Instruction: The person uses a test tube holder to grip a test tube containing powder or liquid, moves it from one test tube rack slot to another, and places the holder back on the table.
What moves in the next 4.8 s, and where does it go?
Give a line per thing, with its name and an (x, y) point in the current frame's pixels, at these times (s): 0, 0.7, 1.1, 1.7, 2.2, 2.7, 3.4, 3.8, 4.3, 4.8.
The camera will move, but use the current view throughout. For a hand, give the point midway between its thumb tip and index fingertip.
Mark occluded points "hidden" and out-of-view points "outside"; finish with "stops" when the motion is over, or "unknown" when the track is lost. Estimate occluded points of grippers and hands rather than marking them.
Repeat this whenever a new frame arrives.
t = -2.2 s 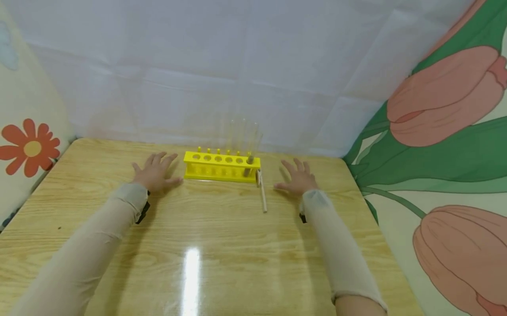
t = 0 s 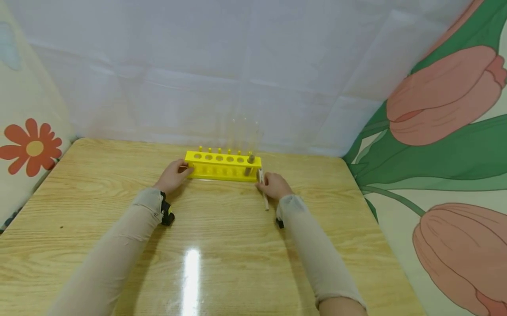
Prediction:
wooden test tube holder: (264, 189) (266, 188) (267, 188) (269, 183) (273, 175) (275, 166) (277, 159) (279, 156) (280, 149) (279, 143)
right hand: (263, 187) (266, 186) (267, 186) (270, 182) (273, 178) (277, 171) (279, 165) (281, 161) (284, 155) (284, 149)

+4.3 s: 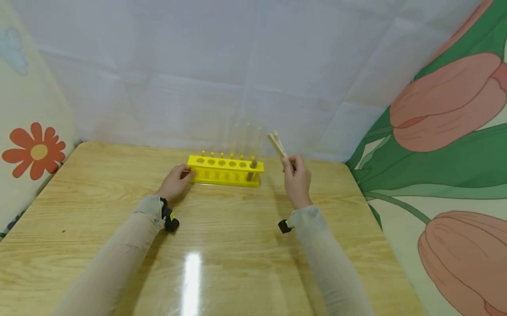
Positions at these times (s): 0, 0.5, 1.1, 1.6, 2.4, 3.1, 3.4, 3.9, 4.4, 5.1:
wooden test tube holder: (283, 154) (282, 149) (279, 147) (279, 148) (278, 149) (275, 154) (274, 157) (271, 162) (269, 166) (266, 169)
right hand: (287, 161) (287, 155) (286, 152) (285, 152) (284, 154) (280, 159) (279, 163) (276, 168) (275, 172) (273, 175)

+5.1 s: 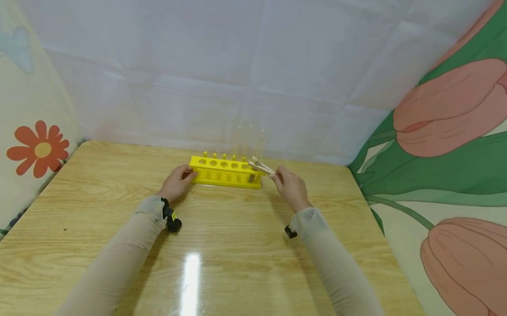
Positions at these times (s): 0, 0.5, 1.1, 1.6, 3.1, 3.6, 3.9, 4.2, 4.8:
wooden test tube holder: (269, 171) (269, 171) (269, 170) (272, 167) (276, 161) (274, 159) (270, 158) (268, 158) (265, 159)
glass test tube with brown powder: (256, 162) (256, 162) (257, 162) (257, 159) (263, 149) (260, 147) (257, 147) (254, 149) (252, 150)
right hand: (275, 177) (275, 178) (275, 176) (276, 173) (280, 167) (279, 165) (275, 164) (273, 164) (269, 164)

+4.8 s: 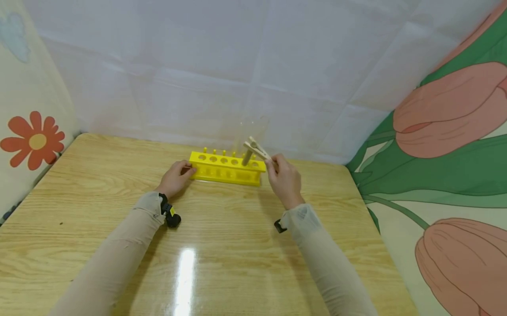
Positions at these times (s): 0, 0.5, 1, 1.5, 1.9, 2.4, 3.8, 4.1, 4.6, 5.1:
wooden test tube holder: (265, 156) (263, 160) (261, 161) (260, 164) (259, 168) (258, 169) (258, 167) (259, 166) (261, 162) (263, 160)
glass test tube with brown powder: (253, 147) (250, 150) (249, 153) (248, 156) stops
right hand: (270, 162) (267, 165) (265, 167) (263, 169) (263, 172) (262, 173) (264, 174) (265, 172) (266, 169) (267, 166)

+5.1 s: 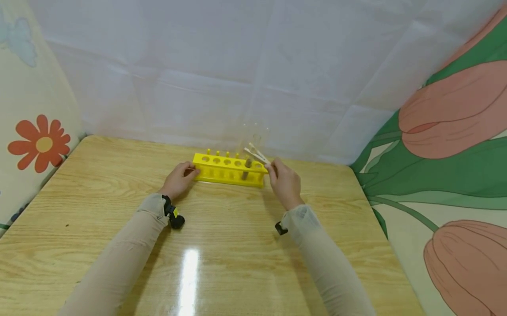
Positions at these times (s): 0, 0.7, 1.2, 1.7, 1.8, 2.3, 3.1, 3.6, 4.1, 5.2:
wooden test tube holder: (266, 162) (269, 157) (270, 156) (269, 153) (269, 153) (271, 150) (274, 146) (275, 144) (278, 147) (278, 156)
right hand: (271, 168) (273, 164) (274, 161) (275, 160) (275, 159) (276, 156) (278, 151) (279, 148) (281, 151) (281, 164)

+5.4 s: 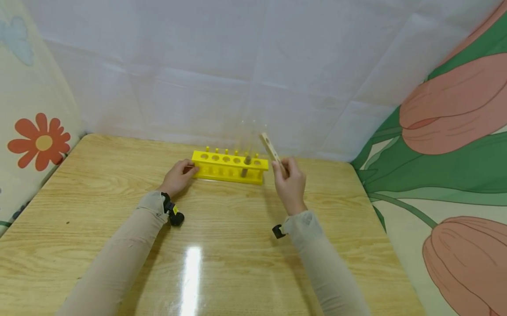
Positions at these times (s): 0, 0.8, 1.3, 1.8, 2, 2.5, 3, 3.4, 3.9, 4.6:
wooden test tube holder: (276, 156) (272, 167) (269, 172) (262, 177) (261, 179) (259, 183) (255, 187) stops
right hand: (279, 164) (275, 175) (271, 179) (267, 184) (265, 186) (261, 189) (258, 193) stops

